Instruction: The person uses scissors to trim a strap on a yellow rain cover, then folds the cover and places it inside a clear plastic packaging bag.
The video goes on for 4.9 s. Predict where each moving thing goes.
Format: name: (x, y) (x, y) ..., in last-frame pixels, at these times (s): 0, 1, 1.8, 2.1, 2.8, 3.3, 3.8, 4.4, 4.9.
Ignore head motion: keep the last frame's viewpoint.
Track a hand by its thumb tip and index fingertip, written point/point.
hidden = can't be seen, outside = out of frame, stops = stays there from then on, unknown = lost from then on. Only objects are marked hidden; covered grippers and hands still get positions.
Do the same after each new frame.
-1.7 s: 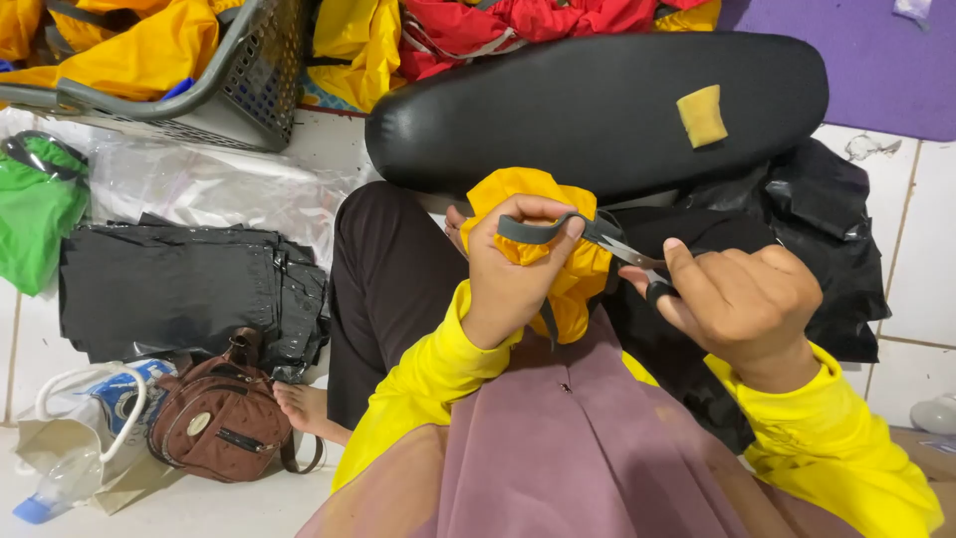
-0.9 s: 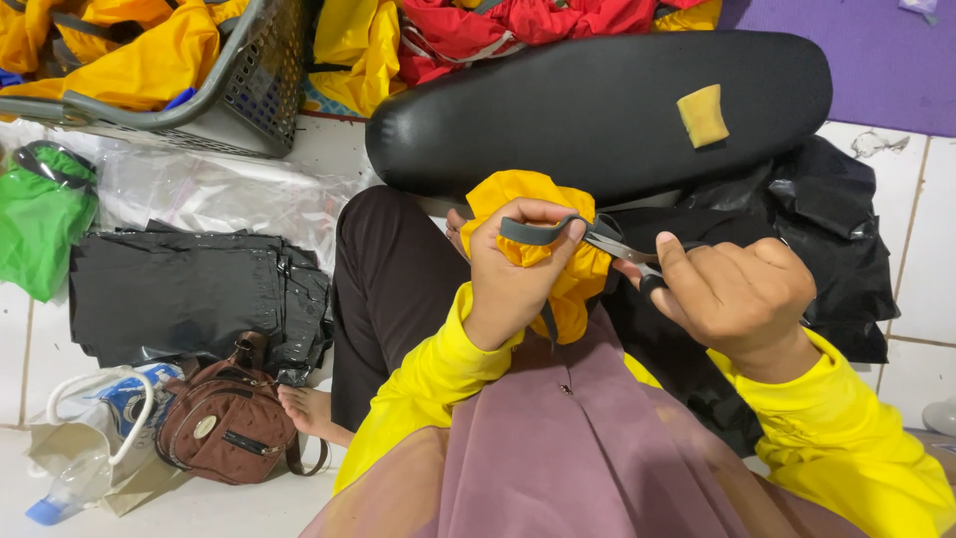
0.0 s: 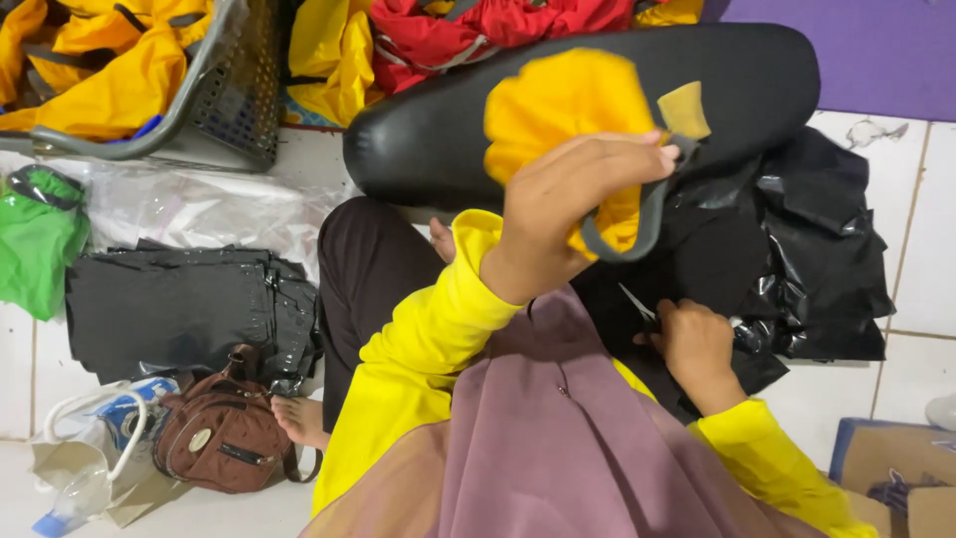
yellow rain cover with gray trim: (571, 127) (595, 129) (546, 150) (537, 153) (505, 147) (500, 142) (502, 140) (524, 159) (572, 161)
small yellow sponge: (684, 111) (684, 111) (684, 111) (684, 111) (684, 111) (689, 55) (709, 56) (699, 88) (806, 94)
left hand: (664, 194)/(680, 170) (448, 169)/(470, 190) (422, 202)/(420, 172) (363, 144)/(379, 163) (332, 150)/(337, 156) (332, 146)/(339, 142) (325, 153)/(326, 149) (603, 41)/(597, 31) (670, 47)/(671, 10)
right hand: (657, 341)/(666, 318) (704, 112)/(758, 71) (726, 123)/(721, 103) (728, 112)/(714, 108) (671, 64)/(720, 29) (675, 58)/(698, 56) (687, 80)/(696, 43) (694, 102)/(705, 80) (789, 101)/(798, 78)

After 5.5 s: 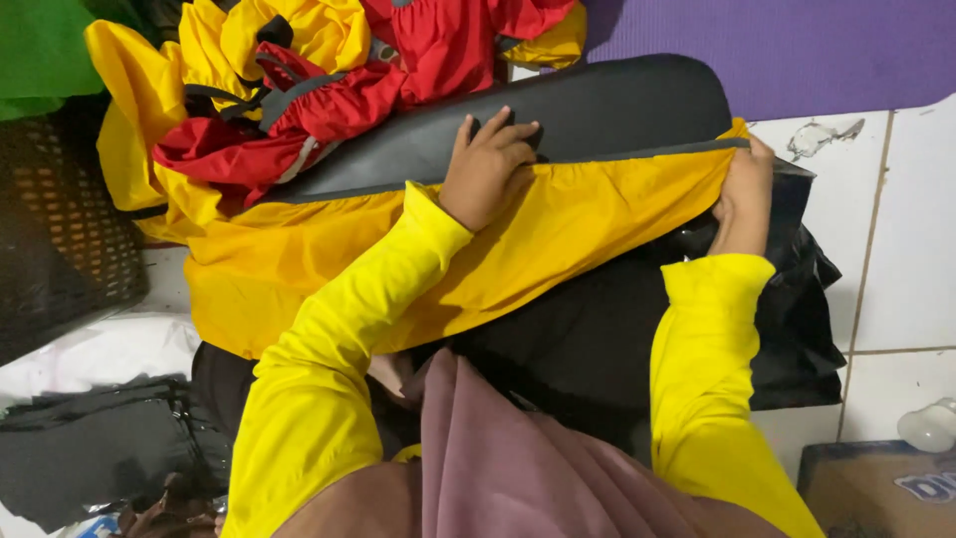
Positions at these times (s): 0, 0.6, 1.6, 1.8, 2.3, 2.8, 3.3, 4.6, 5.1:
yellow rain cover with gray trim: (463, 251) (471, 198) (449, 219) (447, 225) (428, 225) (467, 185) (436, 189) (433, 210) (409, 216)
small yellow sponge: hidden hidden hidden hidden hidden (707, 191) (535, 246) (376, 232) (318, 219)
left hand: (533, 174)/(531, 165) (530, 48)/(535, 36) (533, 133)/(564, 135) (580, 106)/(600, 128) (658, 64)/(636, 50) unknown
right hand: (731, 137)/(709, 126) (680, 147)/(675, 138) (675, 149)/(667, 146) (681, 149)/(672, 147) (682, 150)/(670, 152) (724, 176)/(709, 164) (533, 239)/(545, 223) (465, 185)/(442, 186) (399, 179)/(396, 172)

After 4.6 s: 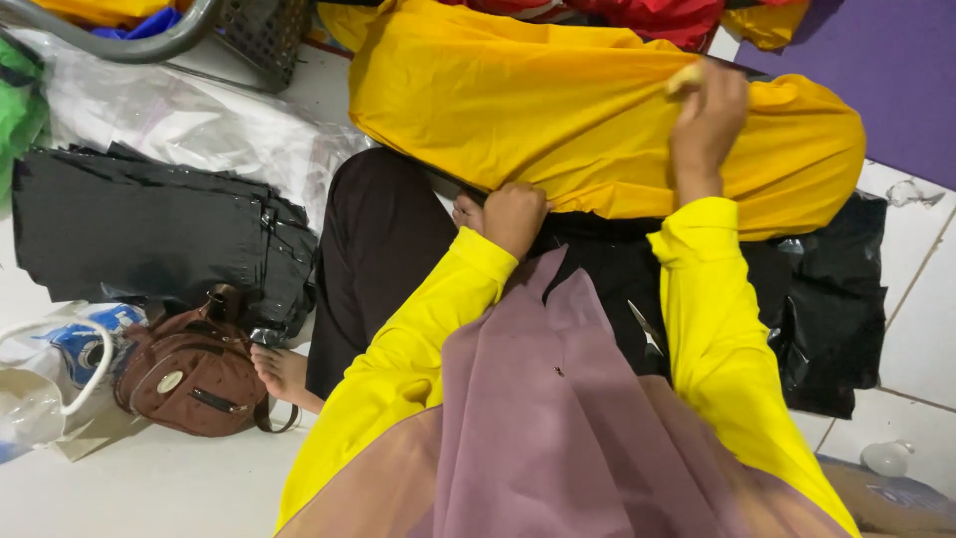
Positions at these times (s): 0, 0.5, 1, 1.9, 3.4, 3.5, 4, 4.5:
yellow rain cover with gray trim: (597, 127) (588, 120) (583, 109) (590, 130) (594, 120) (602, 122) (603, 131) (603, 135)
small yellow sponge: (684, 79) (628, 59) (575, 99) (510, 48) (604, 68) (695, 40) (771, 156) (882, 184)
left hand: (551, 206)/(532, 205) (557, 197)/(542, 199) (517, 161)/(519, 132) (502, 195)/(509, 204) (497, 198)/(498, 197) (504, 209)/(498, 202) (575, 199)/(581, 196) (597, 218)/(574, 209)
right hand: (691, 99)/(679, 88) (625, 73)/(631, 64) (571, 109)/(578, 90) (521, 58)/(521, 49) (619, 83)/(619, 68) (682, 71)/(696, 52) (752, 171)/(781, 154) (866, 186)/(884, 183)

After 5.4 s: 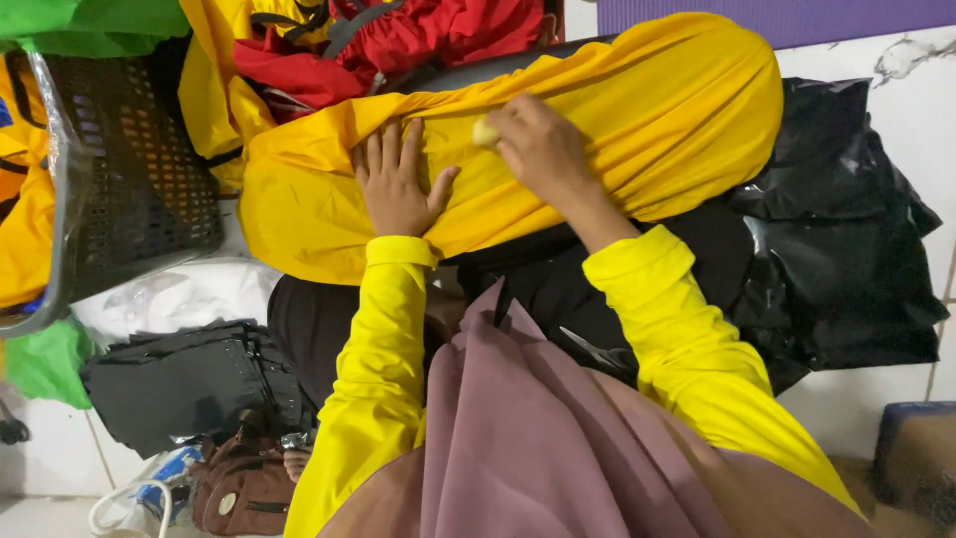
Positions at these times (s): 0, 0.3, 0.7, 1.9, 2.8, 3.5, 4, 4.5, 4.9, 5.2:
yellow rain cover with gray trim: (508, 157) (508, 157) (508, 157) (508, 157) (508, 157) (508, 157) (508, 157) (508, 157) (508, 157) (512, 124)
small yellow sponge: (487, 133) (749, 46) (557, 113) (798, 118) (492, 179) (530, 71) (509, 105) (497, 134) (546, 93) (550, 90)
left hand: (455, 166)/(419, 119) (455, 163)/(422, 122) (451, 164)/(419, 125) (549, 221)/(539, 174) (534, 230)/(540, 219) (538, 230)/(540, 215) (539, 232)/(542, 214) (543, 231)/(541, 215) (322, 216)/(288, 202) (238, 225)/(275, 233)
right hand: (509, 117)/(511, 98) (742, 33)/(777, 8) (571, 128)/(572, 109) (768, 120)/(794, 115) (517, 170)/(510, 157) (540, 90)/(545, 83) (519, 120)/(523, 110) (508, 148)/(516, 138) (535, 92)/(565, 103) (539, 86)/(566, 101)

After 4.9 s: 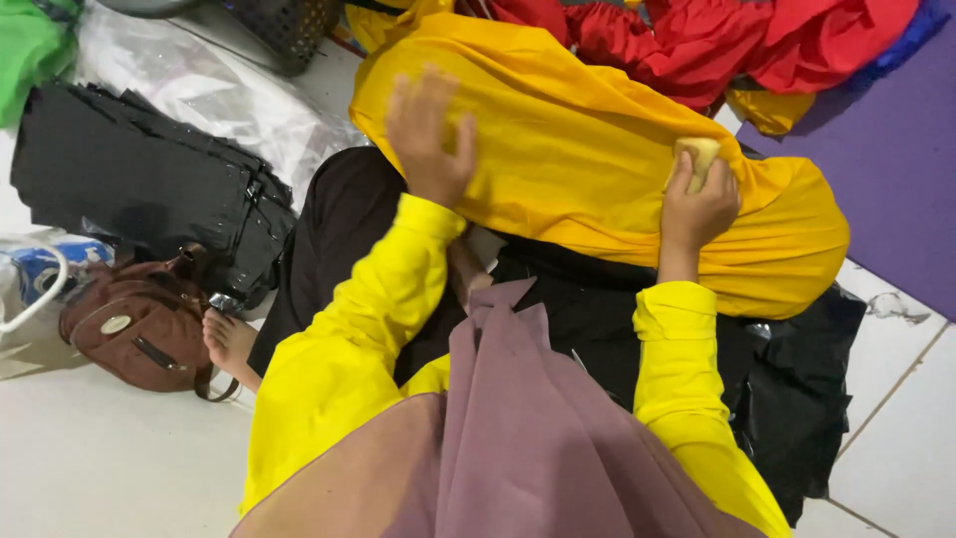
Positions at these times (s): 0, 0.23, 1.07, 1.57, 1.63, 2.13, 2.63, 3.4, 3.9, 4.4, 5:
yellow rain cover with gray trim: (597, 161) (603, 164) (602, 176) (671, 201) (674, 201) (695, 200) (737, 262) (648, 185) (675, 212) (708, 140) (644, 176)
small yellow sponge: (695, 160) (699, 160) (717, 168) (751, 190) (793, 216) (862, 280) (840, 291) (800, 311) (880, 333) outside (810, 278)
left hand: (461, 122)/(449, 88) (338, 71)/(362, 104) (369, 40)/(364, 49) (504, 130)/(489, 147) (506, 132)/(491, 150) (569, 164)/(567, 161) (565, 133)/(566, 137) (479, 152)/(484, 152) (430, 0)/(440, 2) (445, 82)/(425, 72) (618, 273)/(658, 239)
right hand: (688, 153)/(701, 177) (694, 152)/(704, 176) (706, 157)/(714, 180) (745, 185)/(752, 197) (788, 209)/(796, 215) (841, 280)/(871, 272) outside (825, 304)/(843, 309) unknown

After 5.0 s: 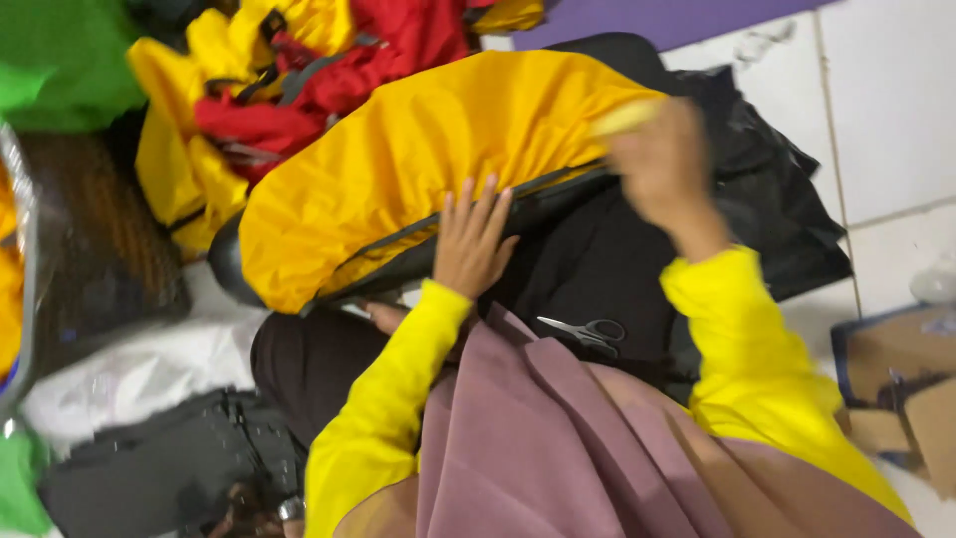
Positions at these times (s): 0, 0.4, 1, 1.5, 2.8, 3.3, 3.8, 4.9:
small yellow sponge: (626, 118) (623, 56) (466, 179) (439, 195) (435, 117) (398, 139) (362, 121) (306, 187)
left hand: (509, 237)/(503, 192) (519, 229)/(537, 194) (477, 245)/(477, 204) (501, 271)/(476, 220) (452, 285)/(412, 240) (471, 268)/(449, 219) (473, 270)/(449, 217) (297, 263)/(274, 247)
right hand: (618, 142)/(629, 138) (599, 86)/(621, 81) (474, 182)/(488, 168) (446, 199)/(463, 179) (426, 126)/(455, 122) (392, 159)/(422, 162) (362, 153)/(385, 145) (319, 211)/(336, 196)

